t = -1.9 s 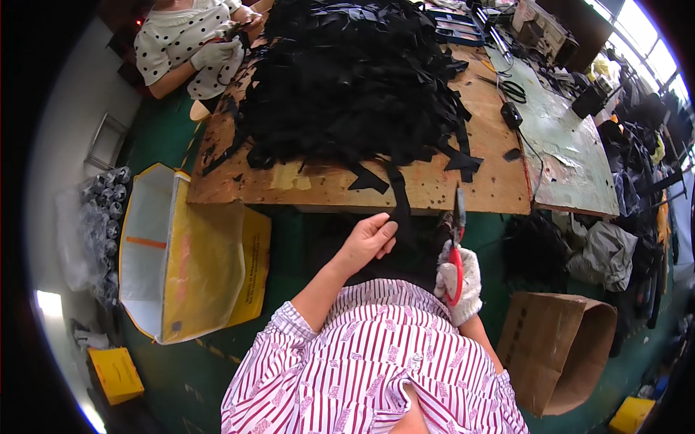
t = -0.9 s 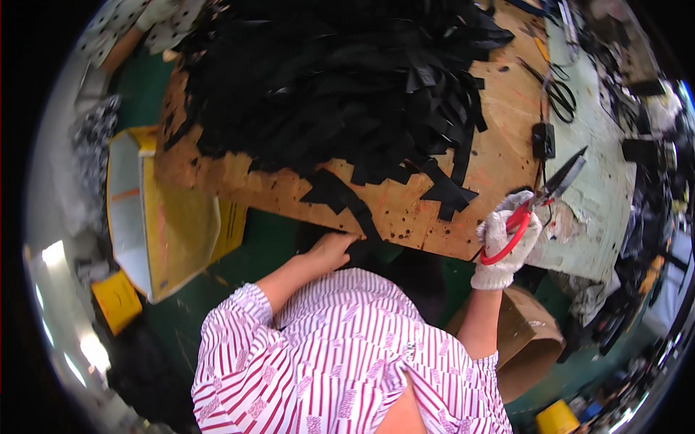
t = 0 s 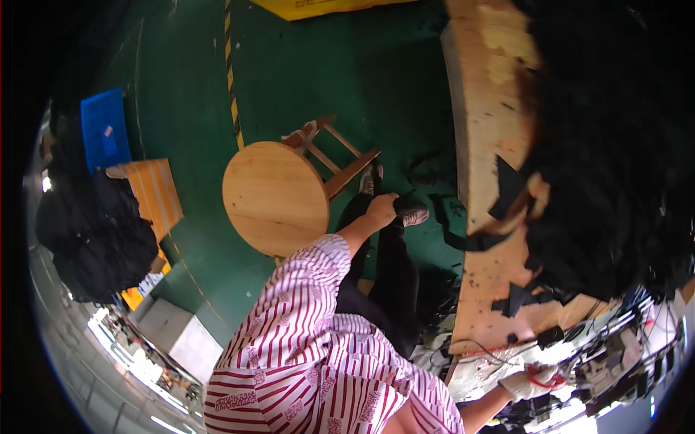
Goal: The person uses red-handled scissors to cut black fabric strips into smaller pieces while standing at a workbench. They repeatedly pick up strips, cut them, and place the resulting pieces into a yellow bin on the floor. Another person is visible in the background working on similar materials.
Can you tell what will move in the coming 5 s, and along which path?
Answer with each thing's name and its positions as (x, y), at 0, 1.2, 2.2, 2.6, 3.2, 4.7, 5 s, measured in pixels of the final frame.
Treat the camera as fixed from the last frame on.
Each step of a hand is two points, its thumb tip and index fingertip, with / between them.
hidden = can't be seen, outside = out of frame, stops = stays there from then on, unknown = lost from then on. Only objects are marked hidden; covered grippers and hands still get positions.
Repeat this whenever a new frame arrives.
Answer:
red-handled scissors: (559, 381) hidden (566, 378) hidden hidden (516, 390) (507, 385)
bunch of black fabric straps with triangular ends: (426, 171) (427, 172) (410, 215) (411, 185) (417, 183) (491, 257) (517, 264)
left hand: (394, 208)/(397, 197) (413, 179)/(414, 174) (416, 228)/(420, 221) (412, 191)/(401, 174) (411, 188)/(410, 188) (503, 264)/(521, 257) (534, 283)/(538, 270)
right hand: (556, 368)/(563, 368) (556, 341)/(559, 337) (570, 366)/(567, 363) (578, 349)/(576, 350) (569, 345)/(568, 346) (505, 382)/(512, 381) (502, 370)/(502, 372)

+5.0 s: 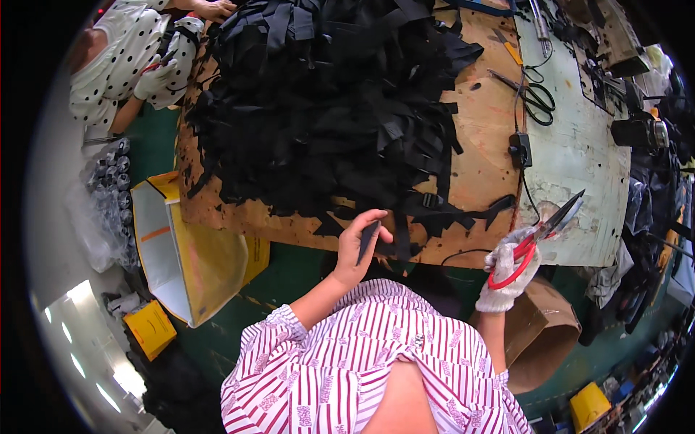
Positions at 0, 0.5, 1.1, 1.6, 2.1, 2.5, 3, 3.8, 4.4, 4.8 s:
red-handled scissors: (539, 234) (492, 235) (451, 268) (409, 296) (395, 275) (393, 275) (394, 275) (461, 285) (470, 291) (442, 265)
bunch of black fabric straps with triangular ends: (375, 233) (356, 216) (332, 222) (353, 255) (365, 265) (368, 262) (373, 266) (362, 257) (485, 189) (435, 235)
left hand: (382, 228)/(383, 215) (363, 200)/(361, 199) (335, 218)/(335, 206) (353, 260)/(356, 249) (367, 268)/(369, 260) (370, 266)/(372, 259) (374, 271)/(376, 266) (381, 267)/(386, 257) (483, 192)/(482, 181) (434, 241)/(430, 241)
right hand: (502, 245)/(521, 235) (452, 252)/(478, 245) (415, 279)/(441, 272) (391, 319)/(411, 306) (379, 306)/(406, 281) (376, 302)/(398, 281) (380, 299)/(399, 280) (439, 296)/(449, 287) (444, 302)/(456, 296) (414, 288)/(441, 273)

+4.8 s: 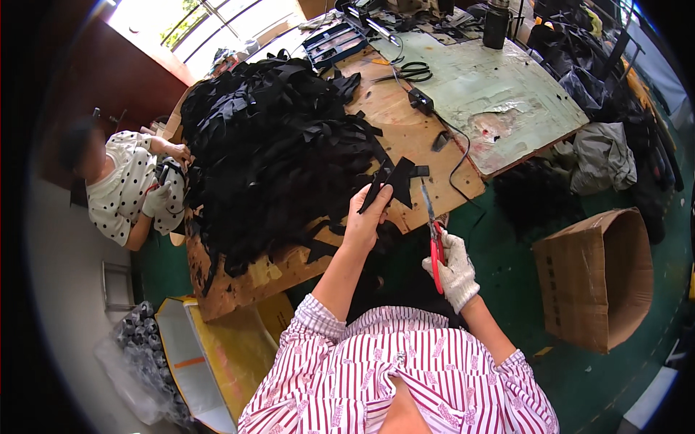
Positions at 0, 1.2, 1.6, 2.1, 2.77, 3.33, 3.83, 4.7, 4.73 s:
red-handled scissors: (433, 226) (427, 237) (457, 224) (453, 229) (438, 229) (415, 234) (416, 238) (446, 230) (447, 230)
bunch of black fabric straps with triangular ends: (388, 182) (397, 233) (289, 235) (367, 192) (363, 177) (370, 206) (377, 215) (341, 221) (336, 223)
left hand: (391, 188)/(390, 193) (405, 235)/(400, 241) (265, 219)/(267, 215) (365, 197)/(367, 184) (371, 183)/(369, 182) (380, 206)/(380, 209) (390, 214)/(387, 219) (351, 231)/(349, 207) (341, 222)/(341, 203)
right hand: (422, 263)/(440, 237) (419, 264)/(429, 249) (446, 247)/(455, 238) (444, 251)/(452, 243) (430, 262)/(438, 247) (411, 269)/(430, 240) (409, 268)/(425, 246) (435, 252)/(446, 242) (435, 253)/(446, 243)

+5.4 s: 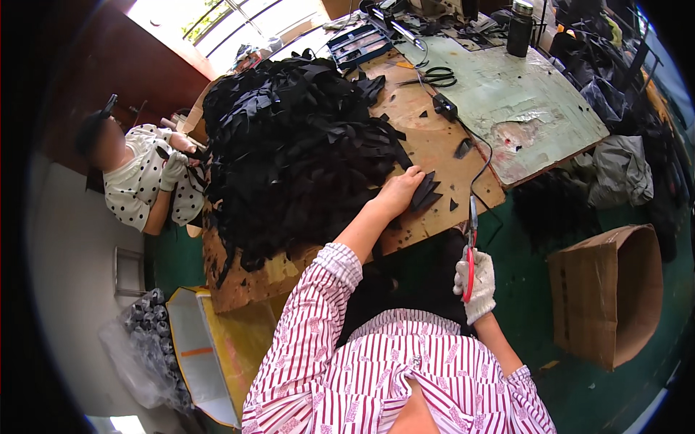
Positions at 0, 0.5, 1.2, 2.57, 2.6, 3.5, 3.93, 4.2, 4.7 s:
red-handled scissors: (471, 241) (465, 241) (432, 246) (421, 239) (421, 239) (419, 239) (424, 234) (445, 227) (453, 235)
bunch of black fabric straps with triangular ends: (420, 192) (380, 162) (365, 205) (380, 216) (380, 216) (385, 224) (393, 229) (374, 212) (304, 98)
left hand: (410, 189)/(421, 175) (385, 155)/(383, 151) (373, 202)/(377, 203) (389, 209)/(389, 217) (390, 210)/(389, 218) (393, 220)/(387, 224) (397, 227)/(392, 222) (384, 218)/(375, 197) (323, 87)/(326, 84)
right hand: (459, 263)/(470, 255) (454, 265)/(465, 257) (426, 279)/(442, 254) (414, 269)/(429, 246) (415, 268)/(429, 245) (416, 268)/(426, 246) (420, 257)/(428, 243) (437, 251)/(444, 241) (446, 257)/(453, 248)

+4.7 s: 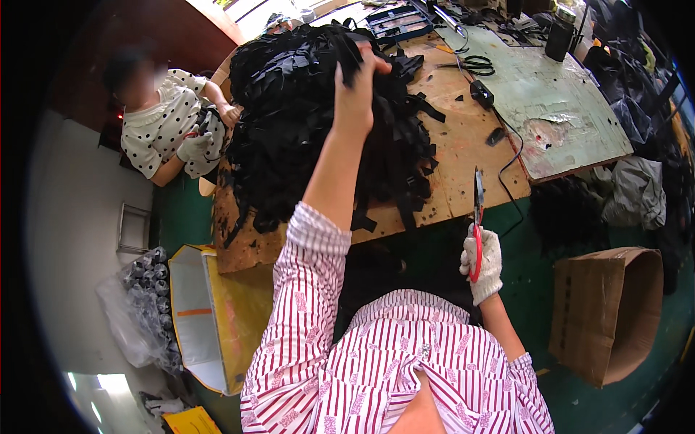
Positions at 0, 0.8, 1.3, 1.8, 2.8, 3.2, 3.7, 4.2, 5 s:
red-handled scissors: (477, 220) (479, 226) (470, 230) (466, 241) (460, 239) (443, 230) (449, 237) (415, 178) (452, 174)
bunch of black fabric straps with triangular ends: (351, 60) (189, 74) (257, 171) (327, 174) (338, 174) (333, 211) (214, 208) (321, 228) (403, 247)
left hand: (372, 52)/(375, 49) (160, 42)/(171, 43) (247, 157)/(249, 147) (332, 161)/(341, 138) (343, 166)/(337, 154) (323, 196)/(333, 186) (201, 190)/(207, 188) (318, 211)/(329, 202) (393, 248)/(393, 229)
right hand: (467, 240)/(475, 233) (470, 245)/(476, 239) (462, 249)/(467, 241) (461, 256)/(466, 247) (455, 255)/(459, 247) (437, 261)/(447, 241) (443, 260)/(450, 251) (404, 223)/(412, 209) (435, 204)/(449, 179)

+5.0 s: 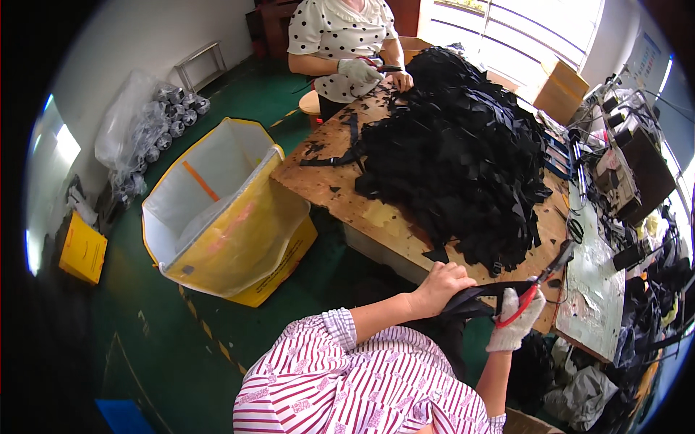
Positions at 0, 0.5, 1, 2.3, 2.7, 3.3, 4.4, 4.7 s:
red-handled scissors: (538, 283) (505, 286) (497, 286) (468, 300) (473, 301) (469, 298) (487, 307) (490, 313)
bunch of black fabric straps with triangular ends: (465, 302) (459, 288) (438, 265) (453, 271) (454, 279) (449, 280) (398, 203) (425, 199)
left hand: (456, 297)/(470, 285) (463, 291)/(476, 273) (444, 269)/(450, 256) (458, 278)/(463, 263) (463, 282)/(463, 276) (456, 282)/(457, 276) (419, 198)/(421, 203) (437, 202)/(435, 206)
right hand: (512, 292)/(532, 285) (484, 294)/(508, 284) (474, 308)/(494, 295) (448, 322)/(463, 310) (457, 321)/(465, 315) (454, 318)/(463, 311) (475, 319)/(476, 316) (476, 324)/(476, 321)

